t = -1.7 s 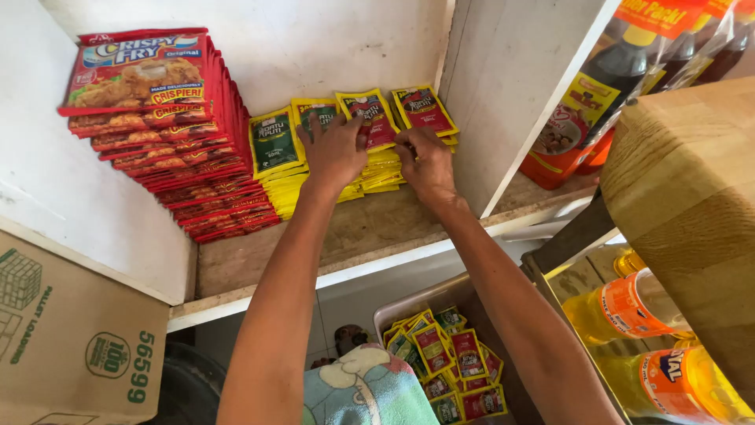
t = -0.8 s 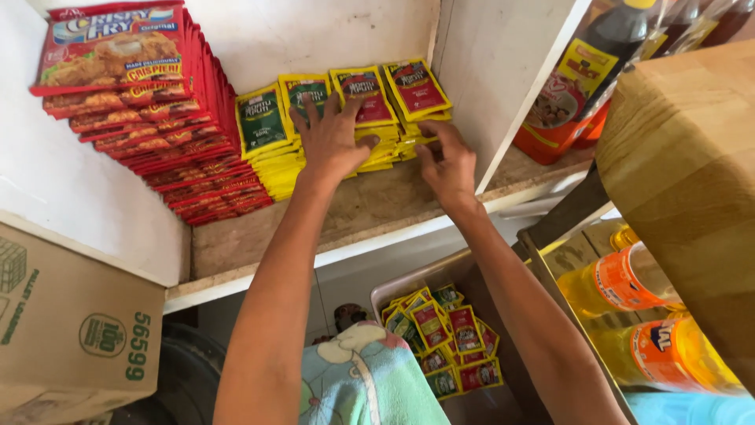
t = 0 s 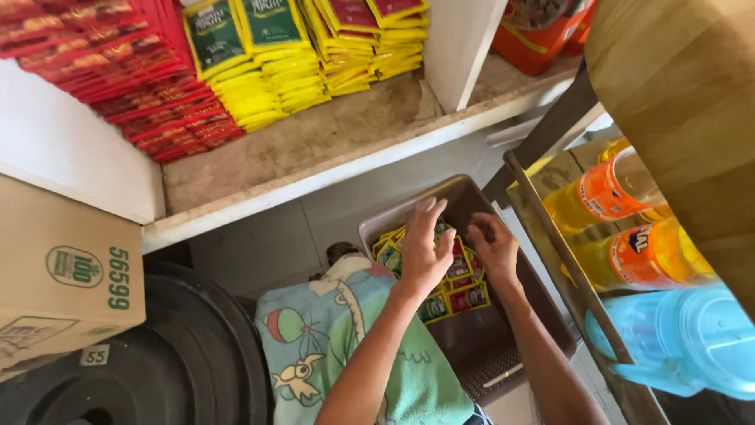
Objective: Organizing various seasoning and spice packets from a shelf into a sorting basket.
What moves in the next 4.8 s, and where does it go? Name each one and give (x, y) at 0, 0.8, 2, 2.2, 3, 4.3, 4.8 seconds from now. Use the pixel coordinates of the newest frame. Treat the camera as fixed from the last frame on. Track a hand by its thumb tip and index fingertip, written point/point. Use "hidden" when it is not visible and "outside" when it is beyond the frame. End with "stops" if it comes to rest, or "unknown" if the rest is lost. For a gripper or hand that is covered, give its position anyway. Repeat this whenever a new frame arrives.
red and yellow Datu Puti sachet: (458, 261) (458, 261) (454, 232) (464, 239) (471, 253) stops
left hand: (450, 231)/(442, 201) (433, 219)/(426, 200) (456, 225)/(452, 216) (452, 227)/(450, 216) (461, 251)/(462, 247) (465, 247)/(468, 243) (465, 246)/(468, 242)
right hand: (471, 228)/(475, 216) (465, 269)/(466, 265) (460, 255)/(461, 245) (469, 252)/(473, 245) (490, 244)/(490, 222) (477, 237)/(476, 232) (483, 234)/(481, 233)

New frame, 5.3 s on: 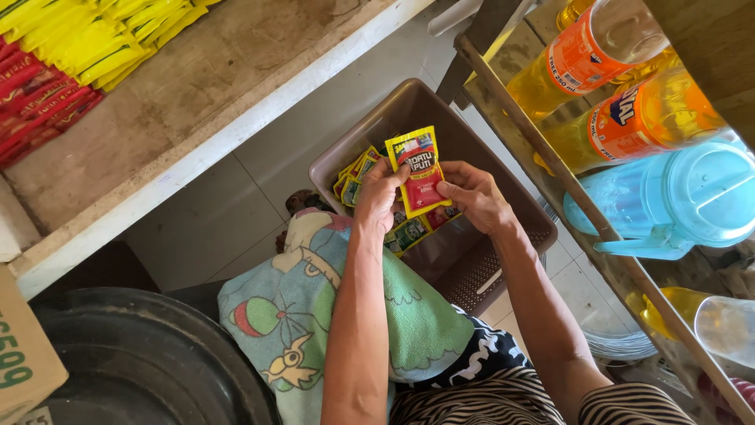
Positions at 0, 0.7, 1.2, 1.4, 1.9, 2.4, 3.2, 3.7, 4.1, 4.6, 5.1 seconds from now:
red and yellow Datu Puti sachet: (419, 171) (412, 168) (409, 165) (413, 165) (410, 160) (374, 131) outside outside outside outside outside
left hand: (407, 165)/(409, 159) (408, 170)/(402, 155) (406, 168)/(399, 153) (409, 168)/(403, 152) (407, 168)/(400, 148) (388, 160)/(364, 124) outside outside outside outside (282, 59)/outside
right hand: (443, 182)/(433, 169) (439, 193)/(434, 169) (443, 177)/(442, 177) (438, 168)/(435, 165) (442, 190)/(437, 179) (416, 157)/(418, 132) outside outside outside outside (342, 67)/(325, 42)

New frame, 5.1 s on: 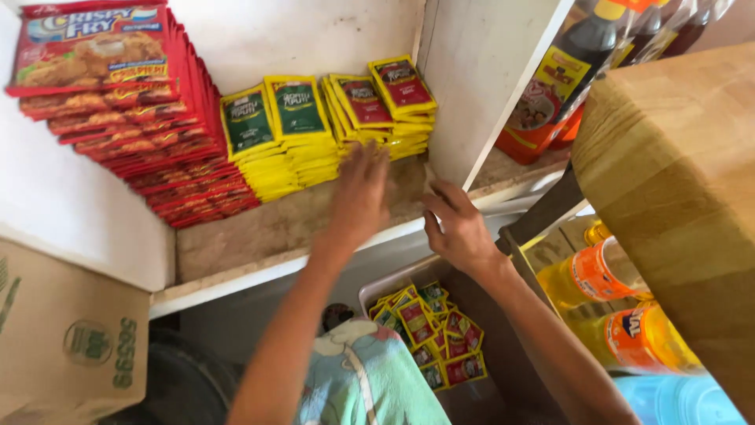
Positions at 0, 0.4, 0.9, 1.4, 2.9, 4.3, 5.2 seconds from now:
red and yellow Datu Puti sachet: (416, 322) (416, 322) (416, 322) (416, 322) (449, 271) (470, 285) (458, 294)
left hand: (383, 192)/(383, 151) (447, 280)/(441, 249) (429, 278)/(417, 255) (417, 261)/(404, 251) (417, 263)/(411, 262) (423, 270)/(433, 267) (423, 268)/(425, 272)
right hand: (428, 214)/(423, 197) (455, 279)/(454, 262) (469, 305)/(469, 311) (427, 313)/(429, 309) (441, 282)/(445, 281) (491, 280)/(489, 277) (484, 293)/(481, 288)

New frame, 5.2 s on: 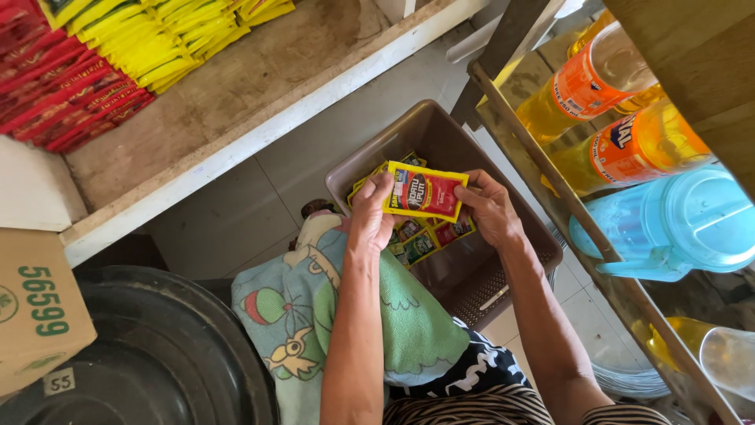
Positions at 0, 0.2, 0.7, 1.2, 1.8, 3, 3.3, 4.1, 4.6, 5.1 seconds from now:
red and yellow Datu Puti sachet: (425, 192) (417, 199) (373, 165) (278, 53) outside outside outside stops
red and yellow Datu Puti sachet: (447, 192) (447, 192) (447, 192) (447, 192) (447, 192) (447, 192) (447, 192) (447, 192) (447, 192) (429, 174)
left hand: (388, 175)/(392, 179) (392, 188)/(383, 176) (376, 187)/(345, 154) (295, 89)/(260, 52) outside outside (215, 16)/outside (378, 171)/(365, 160) (388, 169)/(382, 158) (395, 168)/(392, 158)
right hand: (460, 186)/(457, 182) (451, 203)/(451, 194) (415, 181)/(415, 169) (354, 98)/(348, 71) outside outside (314, 16)/outside (434, 156)/(430, 151) (452, 207)/(450, 197) (438, 203)/(441, 192)

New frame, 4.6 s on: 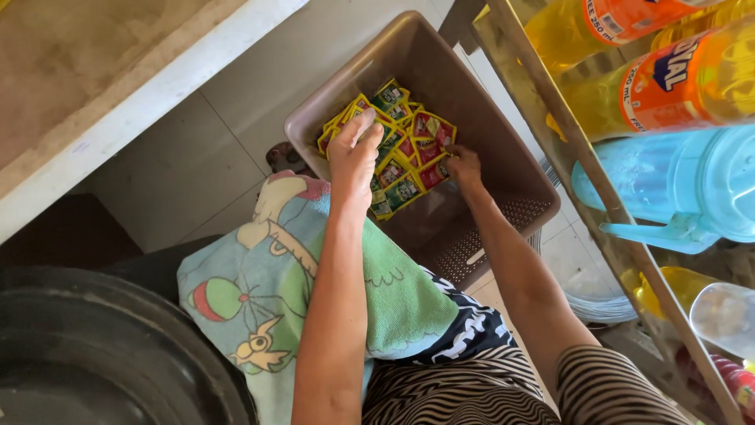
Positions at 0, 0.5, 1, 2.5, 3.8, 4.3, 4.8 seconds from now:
red and yellow Datu Puti sachet: (433, 130) (426, 128) (393, 137) (391, 178) (387, 180) (358, 167) (279, 123)
left hand: (378, 127)/(371, 110) (387, 126)/(382, 111) (360, 121)/(366, 133) (397, 137)/(398, 134) (349, 129)/(380, 115) (365, 159)/(341, 122) (312, 112)/(275, 69)
right hand: (450, 161)/(448, 150) (435, 156)/(438, 142) (419, 171)/(409, 144) (424, 143)/(424, 146) (429, 174)/(428, 175) (411, 160)/(409, 156) (374, 161)/(362, 132)

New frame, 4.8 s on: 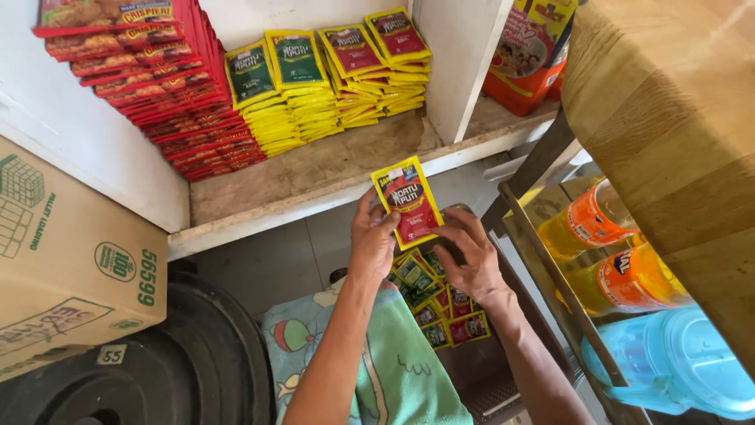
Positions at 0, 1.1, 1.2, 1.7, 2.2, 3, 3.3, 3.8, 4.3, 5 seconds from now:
red and yellow Datu Puti sachet: (408, 203) (387, 78) (385, 63) (390, 50) (391, 54) hidden hidden hidden hidden hidden
red and yellow Datu Puti sachet: (468, 328) (468, 328) (468, 328) (468, 328) (468, 328) (468, 328) (468, 328) (468, 328) (474, 249) (467, 248)
left hand: (399, 213)/(383, 185) (374, 93)/(368, 73) (375, 79)/(371, 58) (378, 58)/(381, 44) (364, 57)/(354, 27) (422, 199)/(412, 181) (406, 224)/(402, 219) (418, 228)/(416, 221) (444, 231)/(441, 223) (446, 233)/(444, 227)
right hand: (437, 249)/(436, 226) (416, 123)/(403, 106) (411, 109)/(402, 90) (408, 101)/(403, 64) (410, 111)/(400, 68) (478, 225)/(471, 216) (484, 265)/(482, 260) (454, 322)/(456, 315) (461, 301)/(469, 281) (464, 290)/(465, 285)

